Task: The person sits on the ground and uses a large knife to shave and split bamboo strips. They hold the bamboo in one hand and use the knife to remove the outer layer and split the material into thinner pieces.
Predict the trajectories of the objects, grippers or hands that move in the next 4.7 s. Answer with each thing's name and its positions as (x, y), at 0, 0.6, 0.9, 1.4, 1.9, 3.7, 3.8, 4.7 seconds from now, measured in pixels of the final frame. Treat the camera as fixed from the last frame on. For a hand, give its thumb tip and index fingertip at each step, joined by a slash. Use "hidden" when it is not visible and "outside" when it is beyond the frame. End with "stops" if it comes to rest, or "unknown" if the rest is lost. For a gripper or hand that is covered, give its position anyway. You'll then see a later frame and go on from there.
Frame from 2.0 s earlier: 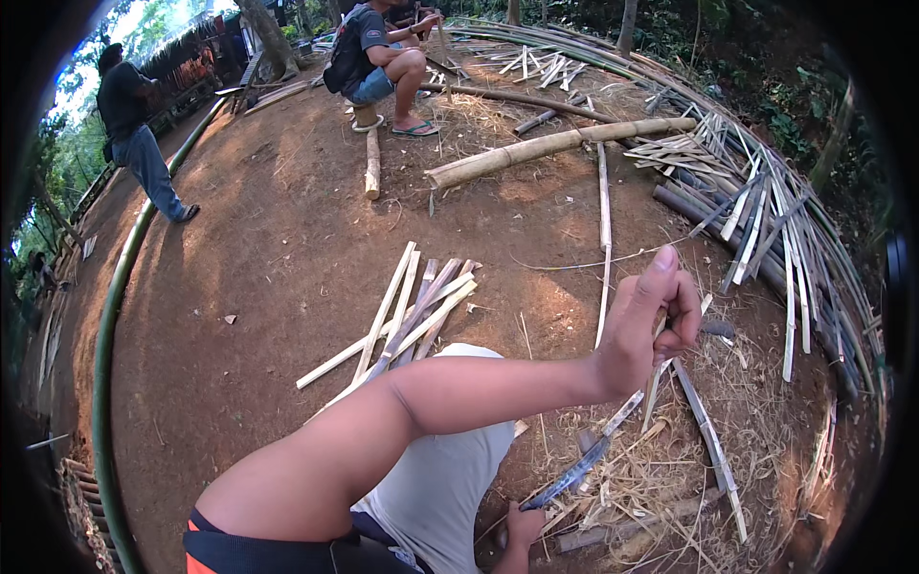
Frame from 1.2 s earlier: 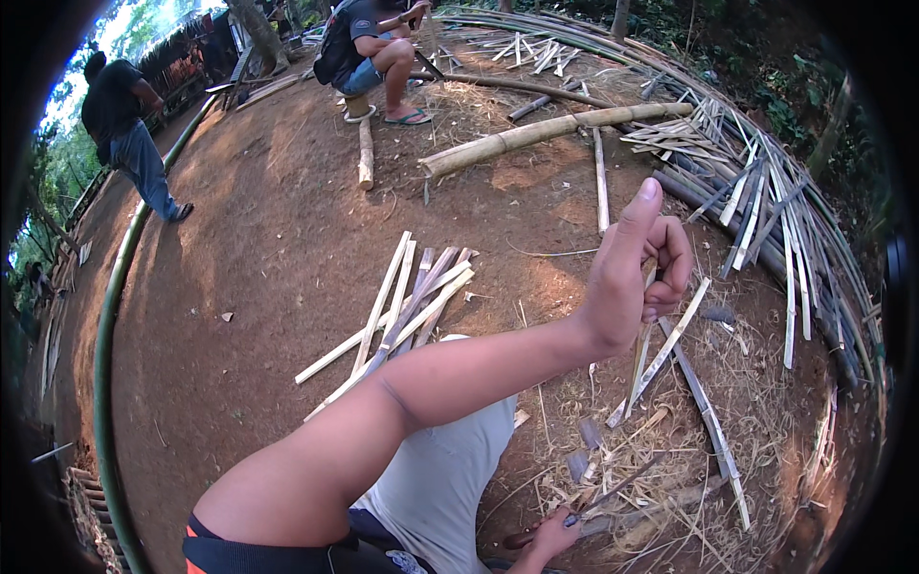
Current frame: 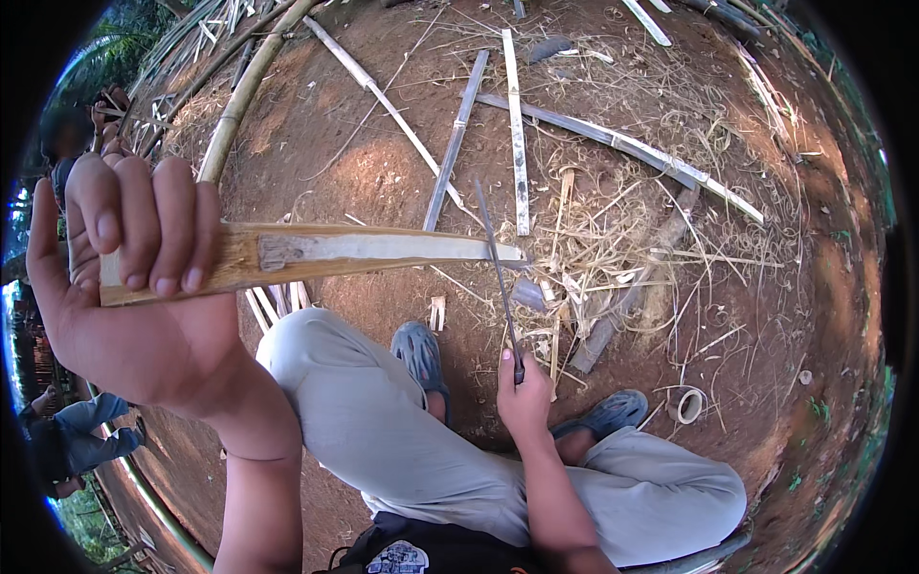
split bamboo strip: (316, 250) (381, 144) (412, 143) (433, 161) (422, 153) hidden hidden (444, 122)
large dark knife: (503, 294) (521, 297) (527, 290) (526, 291) (524, 298) hidden hidden (500, 299)
right hand: (505, 358)/(510, 366) (515, 355)/(518, 364) (518, 347)/(519, 354) (518, 347)/(519, 361) (519, 355)/(518, 367) (478, 296)/(474, 299) (471, 297)/(467, 301) (485, 333)/(485, 334)

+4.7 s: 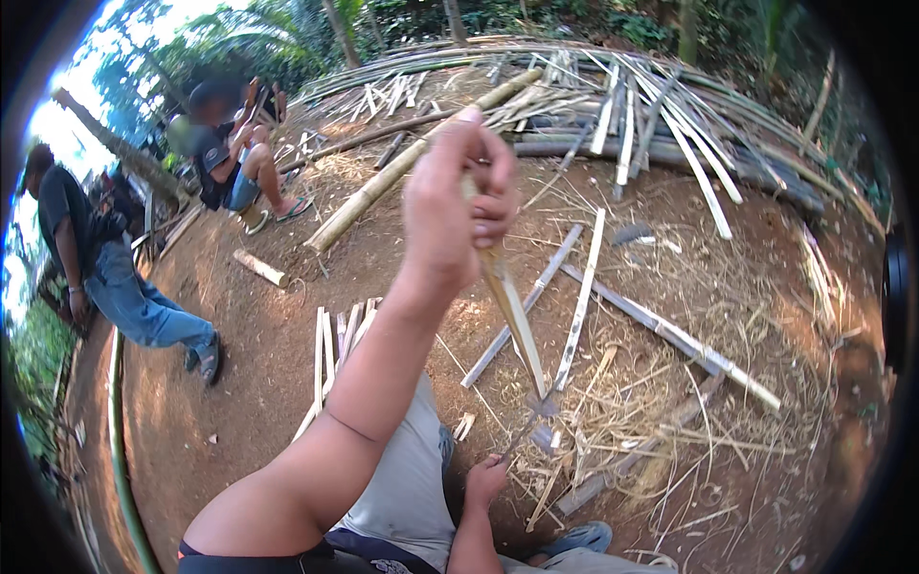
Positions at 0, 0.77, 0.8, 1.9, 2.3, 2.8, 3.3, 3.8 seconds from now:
split bamboo strip: (503, 287) hidden hidden (430, 260) (436, 263) (464, 269) stops
large dark knife: (520, 435) (543, 423) (543, 418) (552, 400) (541, 424) (541, 429) (533, 432) (542, 425)
left hand: (466, 113)/(492, 180) (432, 123)/(446, 165) (423, 124)/(439, 165) (375, 138)/(406, 192) (377, 137)/(400, 182) (362, 142)/(457, 173) (406, 132)/(474, 186) (402, 122)/(462, 190)
right hand: (496, 457)/(495, 459) (522, 464)/(523, 474) (522, 461)/(522, 471) (519, 452)/(515, 462) (514, 465)/(510, 477) stops

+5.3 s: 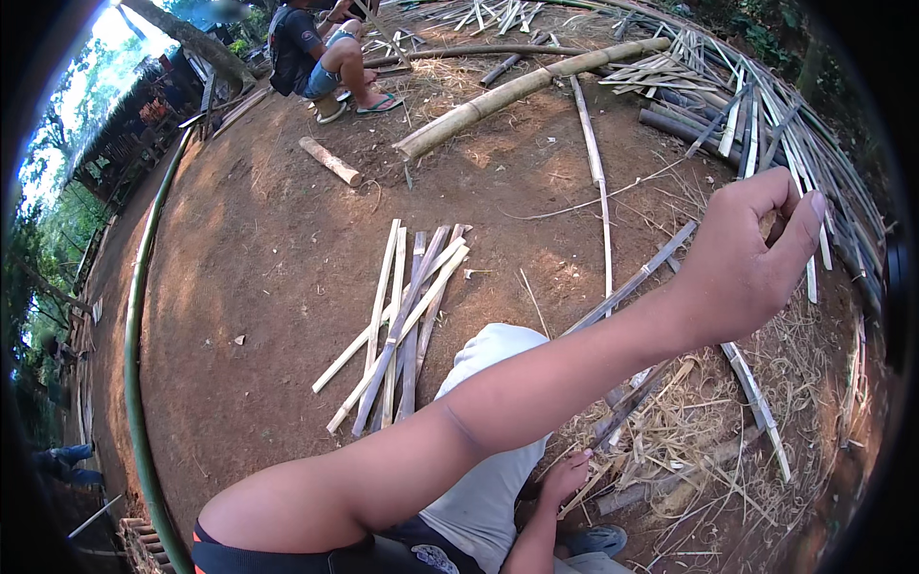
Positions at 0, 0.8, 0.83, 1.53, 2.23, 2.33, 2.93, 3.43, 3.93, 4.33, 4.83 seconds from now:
split bamboo strip: (768, 222) (760, 400) (764, 404) (755, 386) (761, 376) (760, 384) (756, 389) (704, 331) (701, 343) (692, 335) (681, 326)
large dark knife: (620, 416) (601, 418) (603, 416) (617, 403) (605, 419) (609, 419) (599, 423) (611, 415) (610, 420) (620, 411) (611, 421)
left hand: (820, 207)/(795, 248) (843, 262)/(805, 309) (847, 269)/(809, 314) (835, 244)/(807, 298) (834, 248)/(801, 287) (840, 251)/(807, 292) (829, 238)/(792, 290) (748, 134)/(734, 190) (747, 144)/(742, 201) (762, 162)/(753, 211) (727, 139)/(728, 201)

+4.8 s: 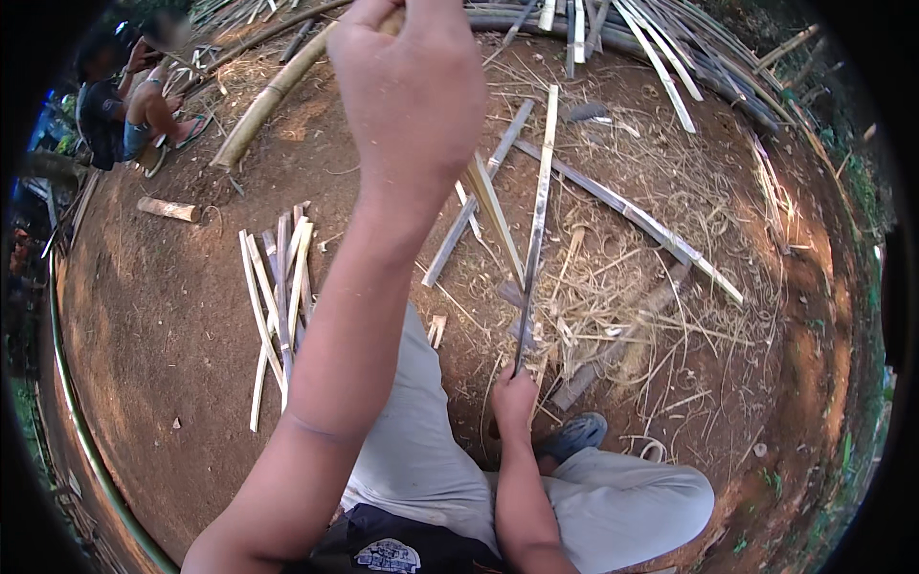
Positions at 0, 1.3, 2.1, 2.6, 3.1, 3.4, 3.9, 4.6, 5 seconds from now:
split bamboo strip: (485, 194) (519, 263) (551, 251) (571, 243) hidden hidden hidden hidden hidden
large dark knife: (524, 319) (572, 254) (531, 208) (553, 217) (568, 212) (574, 212) (607, 225) (572, 219) (562, 236)
left hand: outside/(476, 30) outside/(610, 57) outside/(489, 63) (468, 4)/(517, 91) (551, 9)/(585, 105) (580, 14)/(602, 113) (576, 18)/(606, 117) (554, 9)/(595, 113) (553, 23)/(589, 110)
right hand: (507, 364)/(507, 374) (544, 286)/(547, 276) (508, 339)/(491, 346) (539, 368)/(513, 376) (548, 369)/(520, 377) (558, 367)/(532, 375) (559, 367)/(529, 375) (550, 363)/(522, 379) (538, 361)/(523, 373)

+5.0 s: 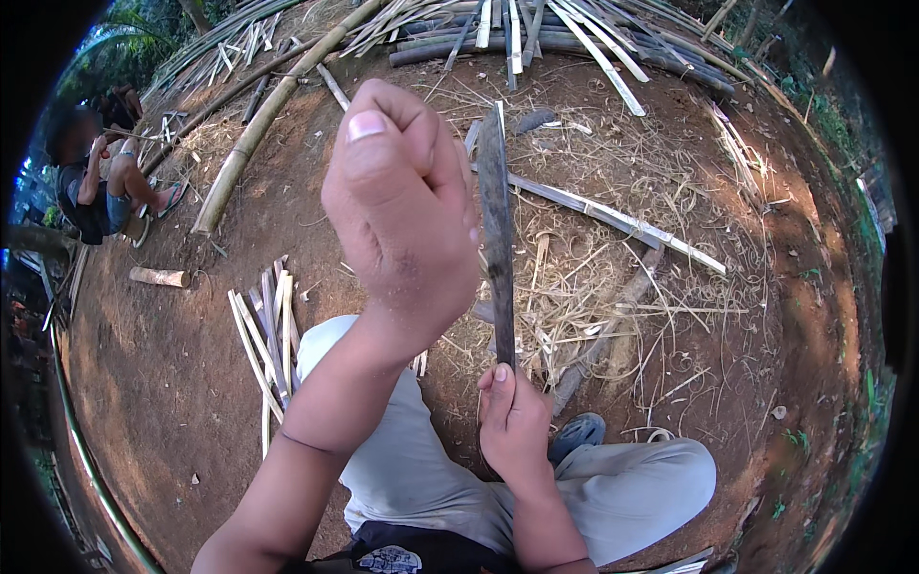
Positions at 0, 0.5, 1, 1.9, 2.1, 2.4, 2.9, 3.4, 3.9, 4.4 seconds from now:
split bamboo strip: hidden (405, 218) (407, 187) (438, 233) (437, 230) (454, 228) (455, 238) (452, 227) (434, 229) (418, 218)
large dark knife: (498, 251) (469, 262) (503, 234) (461, 271) (463, 258) (465, 271) (445, 270) (468, 289) (449, 288) (477, 310)
left hand: (344, 101)/(413, 151) (304, 100)/(387, 154) (298, 90)/(389, 139) (260, 79)/(353, 127) (279, 76)/(352, 120) (295, 79)/(373, 120) (294, 81)/(364, 137) (292, 88)/(363, 133) (286, 84)/(344, 127) (261, 82)/(325, 112)
right hand: (495, 373)/(484, 386) (477, 384)/(467, 396) (483, 387)/(473, 397) (473, 377)/(463, 391) (483, 381)/(472, 393) (479, 376)/(473, 387) (472, 373)/(469, 382) (471, 369)/(473, 380) (468, 366)/(467, 378) (473, 373)/(475, 385)

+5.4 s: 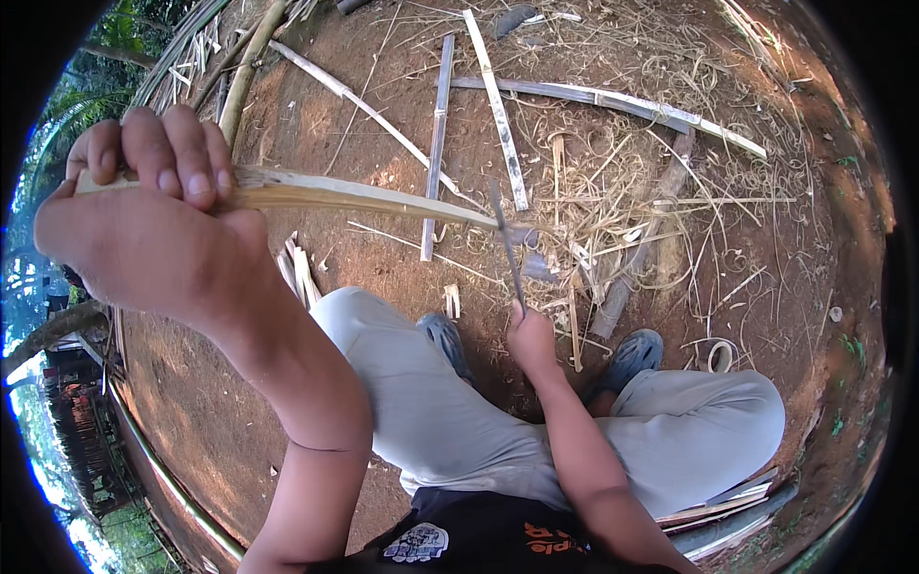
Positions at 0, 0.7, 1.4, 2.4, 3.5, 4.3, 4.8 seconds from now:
split bamboo strip: (294, 189) (293, 189) (302, 191) (308, 192) (304, 192) (306, 218) (315, 216)
large dark knife: (508, 251) (515, 255) (492, 244) (522, 260) (517, 249) (472, 201) (494, 224)
left hand: (71, 170)/(118, 157) (76, 168)/(129, 153) (69, 170)/(121, 159) (69, 151)/(117, 179) (88, 149)/(117, 180) (82, 160)/(124, 201) (72, 161)/(127, 209)
right hand: (513, 306)/(519, 321) (522, 307)/(525, 321) (516, 311)/(521, 316) (518, 306)/(522, 321) (513, 298)/(514, 318) (495, 289)/(496, 300) (502, 299)/(506, 312)

